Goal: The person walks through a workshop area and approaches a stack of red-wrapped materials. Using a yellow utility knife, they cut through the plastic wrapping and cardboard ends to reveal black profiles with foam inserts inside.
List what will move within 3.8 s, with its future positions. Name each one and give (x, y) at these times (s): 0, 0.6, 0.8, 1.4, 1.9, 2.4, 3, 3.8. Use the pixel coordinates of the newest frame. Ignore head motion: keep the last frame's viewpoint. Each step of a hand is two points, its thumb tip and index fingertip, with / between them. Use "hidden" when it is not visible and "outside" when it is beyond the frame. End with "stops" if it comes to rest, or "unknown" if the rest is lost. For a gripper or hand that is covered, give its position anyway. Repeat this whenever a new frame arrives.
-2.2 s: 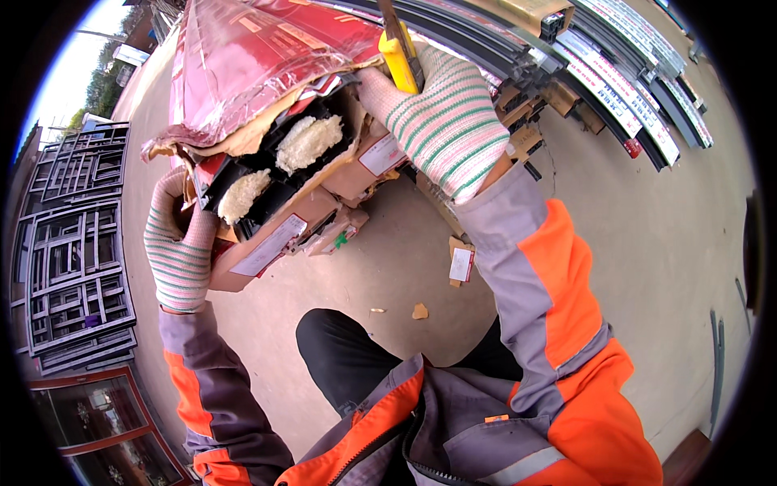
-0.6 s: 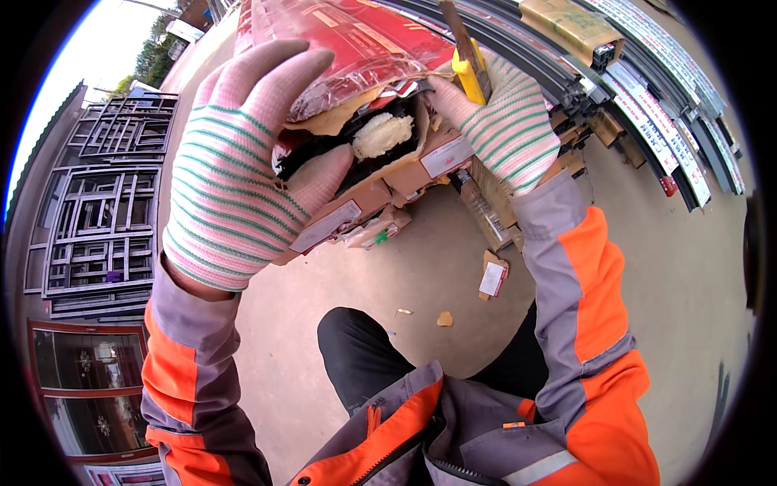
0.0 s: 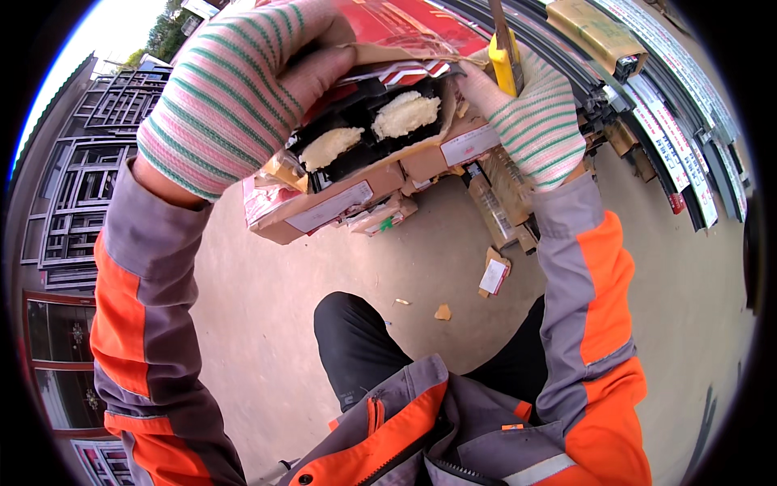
yellow utility knife: (504, 58) (508, 65) (514, 65) (508, 60) (526, 66) (533, 71) (528, 65) (518, 66)
red-wrapped package of black profiles: (364, 103) (364, 104) (369, 102) (365, 97) (389, 86) (378, 94) (375, 94) (370, 100)
left hand: (346, 65)/(344, 48) outside/(357, 5) outside/(364, 0) (312, 17)/outside (251, 157)/(236, 136) (309, 200)/(298, 170) (310, 206)/(293, 175) (348, 205)/(311, 156)
right hand: (461, 74)/(465, 59) (457, 74)/(464, 60) (461, 74)/(465, 63) (460, 69)/(470, 52) (482, 70)/(490, 61) (482, 61)/(492, 64) (477, 63)/(489, 63) (467, 67)/(479, 62)

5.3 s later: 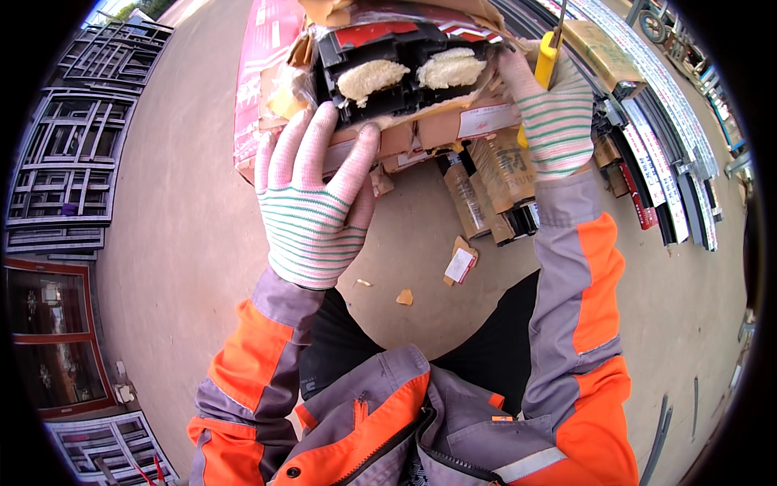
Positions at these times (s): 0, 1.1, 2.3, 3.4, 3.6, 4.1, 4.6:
yellow utility knife: (546, 61) (548, 61) (543, 62) (545, 64) (548, 64) (532, 61) (526, 63)
left hand: (356, 180)/(377, 129) (364, 182)/(381, 129) (362, 183)/(381, 134) (359, 102)/(294, 39) (360, 101)/(294, 35) (357, 105)/(301, 16) (347, 100)/(322, 5)

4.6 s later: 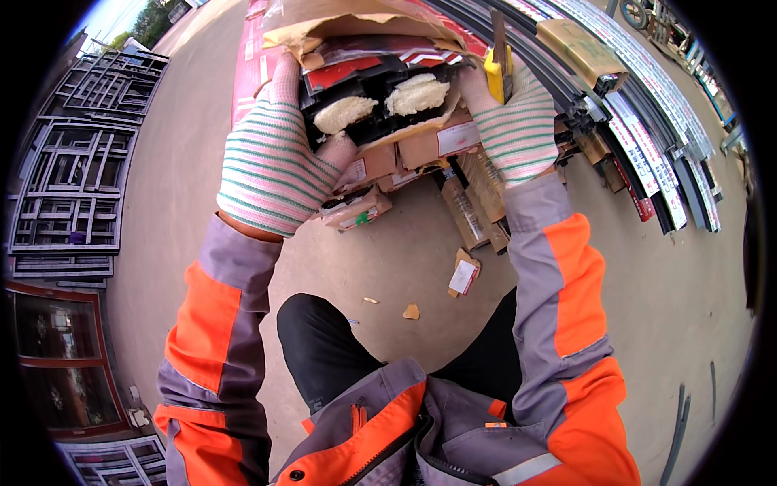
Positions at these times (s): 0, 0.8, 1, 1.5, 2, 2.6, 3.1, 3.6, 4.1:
yellow utility knife: (498, 73) (487, 90) (476, 100) (466, 97) (451, 93) (443, 95) (455, 115) (497, 125) (356, 15)
red-wrapped package of black profiles: (376, 79) (369, 80) (367, 79) (369, 80) (364, 78) (358, 79) (362, 80) (372, 82) (371, 82)
left hand: (330, 131)/(297, 44) (326, 125)/(290, 60) (328, 126)/(288, 62) (327, 127)/(284, 62) (324, 130)/(283, 63) (327, 126)/(292, 61) (326, 129)/(288, 68) (334, 137)/(287, 59) (343, 139)/(293, 53)
right hand: (461, 70)/(472, 57) (439, 89)/(465, 71) (426, 112)/(474, 62) (420, 119)/(461, 50) (421, 110)/(462, 72) (421, 113)/(447, 81) (419, 118)/(454, 82) (450, 117)/(483, 81) (338, 46)/outside

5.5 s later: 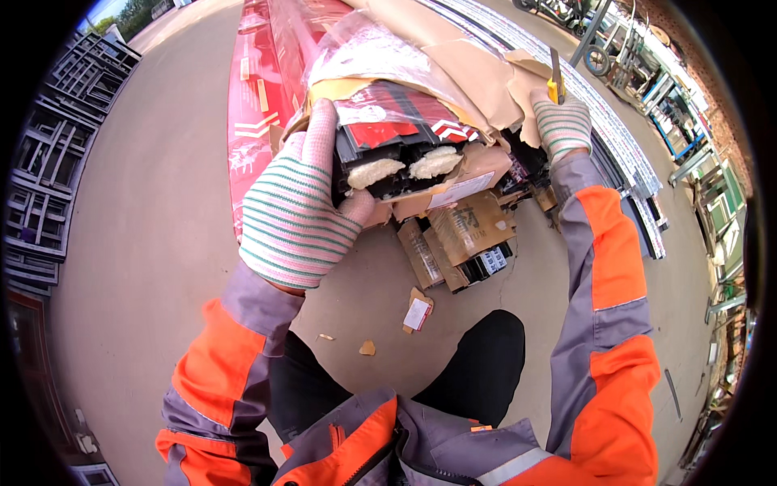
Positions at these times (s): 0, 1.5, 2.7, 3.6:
yellow utility knife: (556, 90) (576, 155) (425, 355) (422, 367)
torn piece of brown cardboard: (524, 97) (513, 174) (416, 314) (416, 314)
left hand: (358, 194)/(324, 100) (331, 162)/(334, 111) (320, 141)/(313, 134) (317, 142)/(308, 137)
right hand: (533, 90)/(545, 98) (539, 147)/(545, 146) (406, 357)/(416, 357) (410, 364)/(411, 368)

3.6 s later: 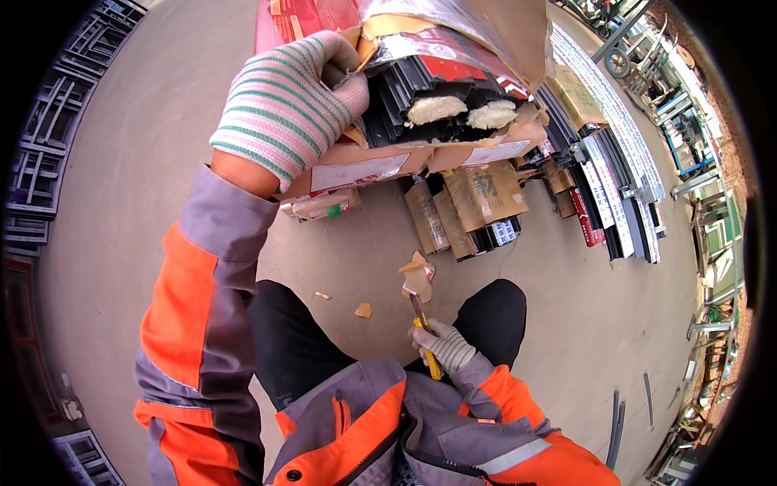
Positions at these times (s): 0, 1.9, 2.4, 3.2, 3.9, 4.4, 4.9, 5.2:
yellow utility knife: (425, 334) (415, 319) (414, 319) (413, 319) (412, 319) (406, 321) stops
red-wrapped package of black profiles: (455, 83) (438, 85) (444, 97) (445, 105) (446, 108) (439, 96) (417, 77) (410, 73)
left hand: (359, 77)/(347, 72) (341, 76)/(330, 63) (356, 77)/(344, 66) (361, 71)/(351, 66) (366, 69)/(354, 67) (357, 74)/(343, 65) (338, 73)/(325, 61) (327, 73)/(319, 59)
right hand: (413, 330)/(413, 334) (402, 315)/(405, 315) (401, 316)/(403, 314) (399, 317)/(403, 316) (399, 317)/(403, 318) (399, 317)/(402, 320) (392, 318)/(397, 325) (391, 318)/(396, 324)

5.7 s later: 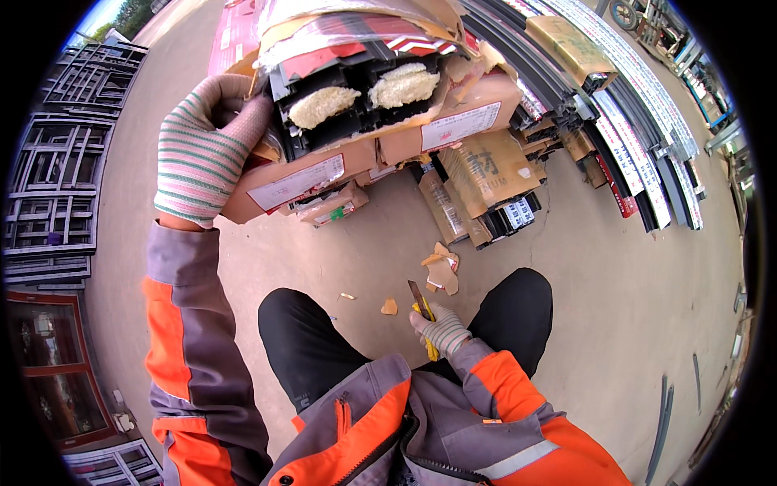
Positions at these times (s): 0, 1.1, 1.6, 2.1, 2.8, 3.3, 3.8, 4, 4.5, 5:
red-wrapped package of black profiles: (359, 68) (371, 69) (374, 70) (348, 78) (337, 75) (333, 73) stops
left hand: (259, 105)/(259, 91) (273, 100)/(268, 93) (273, 99)/(268, 92) (258, 107)/(258, 96) (248, 112)/(250, 96) stops
right hand: (410, 314)/(413, 317) (421, 305)/(425, 299) (420, 305)/(424, 299) (415, 302)/(419, 300) (408, 309)/(419, 310) (405, 312)/(417, 312) stops

